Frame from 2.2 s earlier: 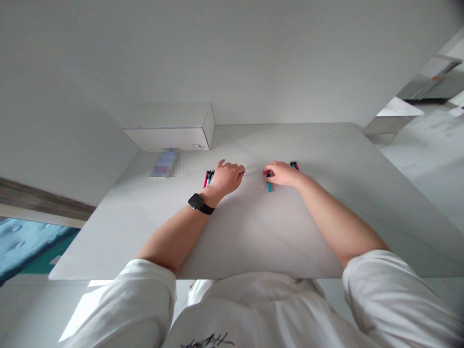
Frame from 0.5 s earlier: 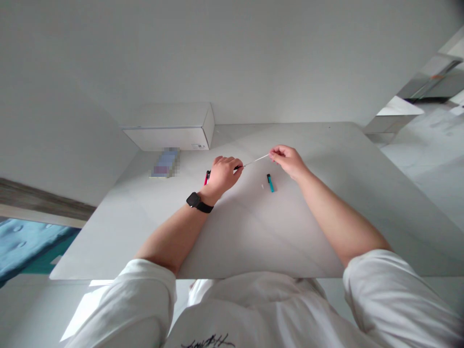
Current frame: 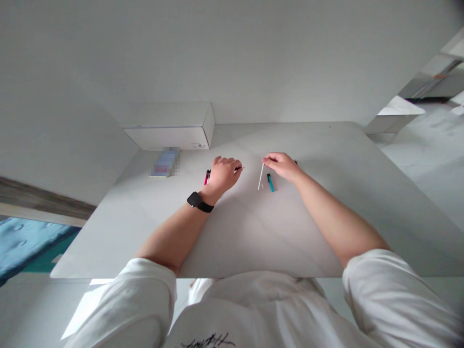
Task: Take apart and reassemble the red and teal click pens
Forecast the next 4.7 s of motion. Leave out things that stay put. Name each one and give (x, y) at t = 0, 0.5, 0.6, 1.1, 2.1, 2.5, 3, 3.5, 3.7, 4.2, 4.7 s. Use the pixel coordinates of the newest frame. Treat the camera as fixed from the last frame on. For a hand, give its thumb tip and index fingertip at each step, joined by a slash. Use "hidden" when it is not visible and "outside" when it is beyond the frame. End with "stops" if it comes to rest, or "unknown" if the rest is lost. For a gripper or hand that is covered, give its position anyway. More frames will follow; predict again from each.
black pen grip section: (237, 169) (238, 171) (238, 170) (241, 172) (237, 168) (238, 168) (245, 174) (251, 166) (252, 166) stops
small metal spring: (243, 167) (244, 170) (244, 169) (249, 170) (250, 185) stops
left hand: (241, 169)/(241, 170) (243, 170)/(242, 172) (243, 171)/(243, 172) (247, 170)/(247, 172) (242, 168)/(242, 168) (245, 170)/(244, 168) (250, 178)/(251, 168) (245, 169)/(245, 166) (245, 166)/(245, 167) (244, 163)/(244, 164) (244, 163)/(244, 164)
right hand: (262, 160)/(264, 165) (252, 170)/(260, 174) (251, 170)/(259, 174) (251, 168)/(252, 169) (253, 182)/(251, 183) (253, 176)/(251, 177) (250, 173)/(250, 175) (257, 165)/(256, 169) (257, 164)/(256, 169) (257, 162)/(257, 167) (257, 162)/(257, 165)

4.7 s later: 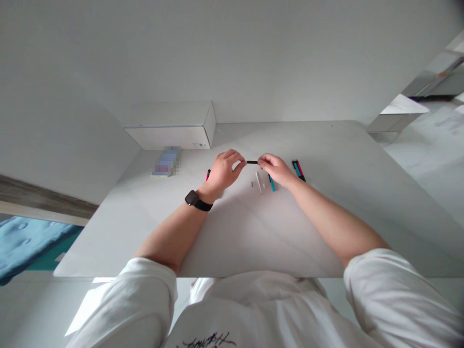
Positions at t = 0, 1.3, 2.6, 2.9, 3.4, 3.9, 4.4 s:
black pen grip section: (252, 161) (253, 165) (244, 183) stops
silver pen tip: (245, 161) (238, 177) stops
left hand: (245, 162)/(245, 163) (233, 179)/(236, 181) (224, 163)/(226, 166) (230, 161)/(227, 164) (225, 155)/(225, 149) (234, 169)/(235, 167) (234, 176)/(237, 179)
right hand: (258, 162)/(258, 165) (258, 164)/(259, 163) (246, 177)/(245, 178) (249, 172)/(246, 172) (270, 157)/(266, 156) (267, 161)/(263, 160) (254, 172)/(251, 172)

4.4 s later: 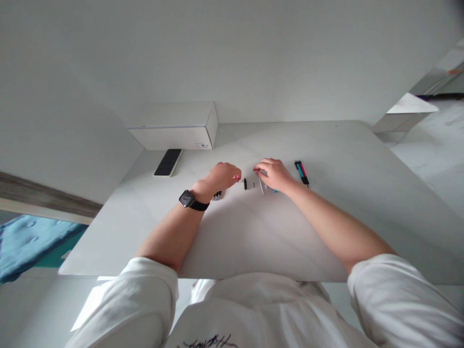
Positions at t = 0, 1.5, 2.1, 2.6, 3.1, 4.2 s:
black pen grip section: (246, 184) (253, 166) stops
silver pen tip: (240, 181) (246, 164) stops
left hand: (236, 177)/(239, 180) (245, 165)/(246, 165) (247, 166)/(247, 166) stops
right hand: (257, 173)/(253, 173) (258, 169)/(257, 169) (258, 170)/(257, 169) (258, 169)/(257, 165) stops

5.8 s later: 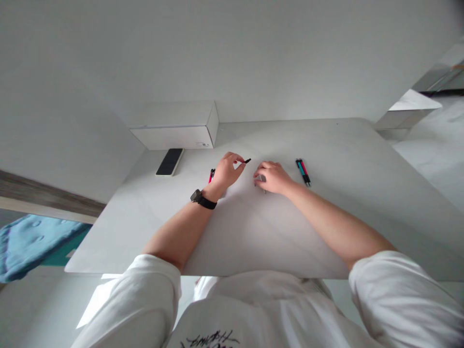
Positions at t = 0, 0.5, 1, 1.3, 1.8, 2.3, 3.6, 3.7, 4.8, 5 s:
teal pen barrel: hidden (276, 184) (276, 184) (276, 184) (276, 184) (276, 184) (276, 184) (276, 184) (277, 177) (274, 172)
black pen grip section: (246, 161) (249, 163) (254, 166) (254, 166) (254, 163) (250, 159) (252, 166) (253, 168) (256, 193) (254, 194)
white ink refill: (263, 188) (263, 188) (263, 188) (263, 188) (263, 188) (258, 183) (263, 163) (263, 165) (266, 195) (266, 195)
silver pen tip: (240, 164) (243, 166) (246, 169) (246, 169) (247, 167) hidden (245, 168) (246, 170) (246, 189) (246, 193)
small metal spring: (255, 183) (256, 172) (260, 163) (259, 163) (259, 160) hidden hidden hidden hidden hidden
left hand: (243, 165)/(244, 163) (246, 167)/(247, 166) (250, 169)/(252, 168) (250, 169)/(251, 168) (250, 167)/(250, 166) (248, 163)/(247, 164) (250, 170)/(251, 168) (251, 172)/(253, 169) (254, 193)/(256, 192) (254, 183)/(256, 178)
right hand: (256, 181)/(255, 178) (257, 170)/(260, 169) (261, 161)/(264, 161) (261, 161)/(264, 162) (261, 162)/(259, 163) (262, 174)/(260, 176) (270, 161)/(265, 161) (268, 163)/(263, 161) (275, 180)/(273, 170) (276, 175)/(272, 171)

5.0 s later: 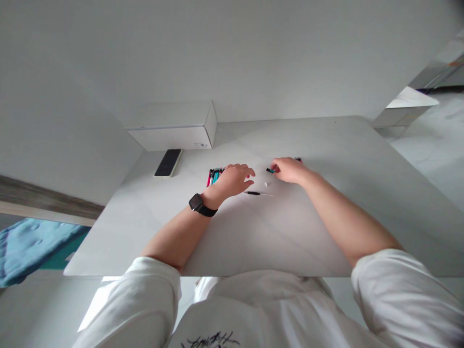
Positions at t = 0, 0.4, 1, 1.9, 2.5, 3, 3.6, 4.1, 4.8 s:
teal pen barrel: (272, 172) (260, 175) (256, 160) (256, 161) (259, 164) (261, 161) (267, 158) (266, 159) (267, 163)
black pen grip section: (254, 193) (254, 193) (254, 193) (254, 193) (254, 193) (254, 193) (256, 194) (241, 171) (240, 164)
white ink refill: (265, 194) (265, 194) (265, 194) (265, 194) (265, 194) (265, 194) (265, 195) (253, 170) (251, 164)
small white click piece: (266, 184) (266, 184) (266, 184) (265, 160) (267, 158) hidden hidden hidden hidden
left hand: (252, 182)/(255, 178) (255, 179)/(257, 173) (252, 170)/(252, 170) (250, 169)/(250, 169) (251, 172)/(252, 170) (254, 170)/(254, 168) (254, 195)/(255, 192) (241, 173)/(243, 172) (239, 167)/(240, 166)
right hand: (275, 175)/(271, 171) (263, 176)/(259, 175) (269, 168)/(267, 167) (265, 161)/(268, 160) (264, 161)/(267, 159) (261, 165)/(261, 161) (265, 157)/(267, 156) (265, 158)/(266, 157) (266, 165)/(262, 164)

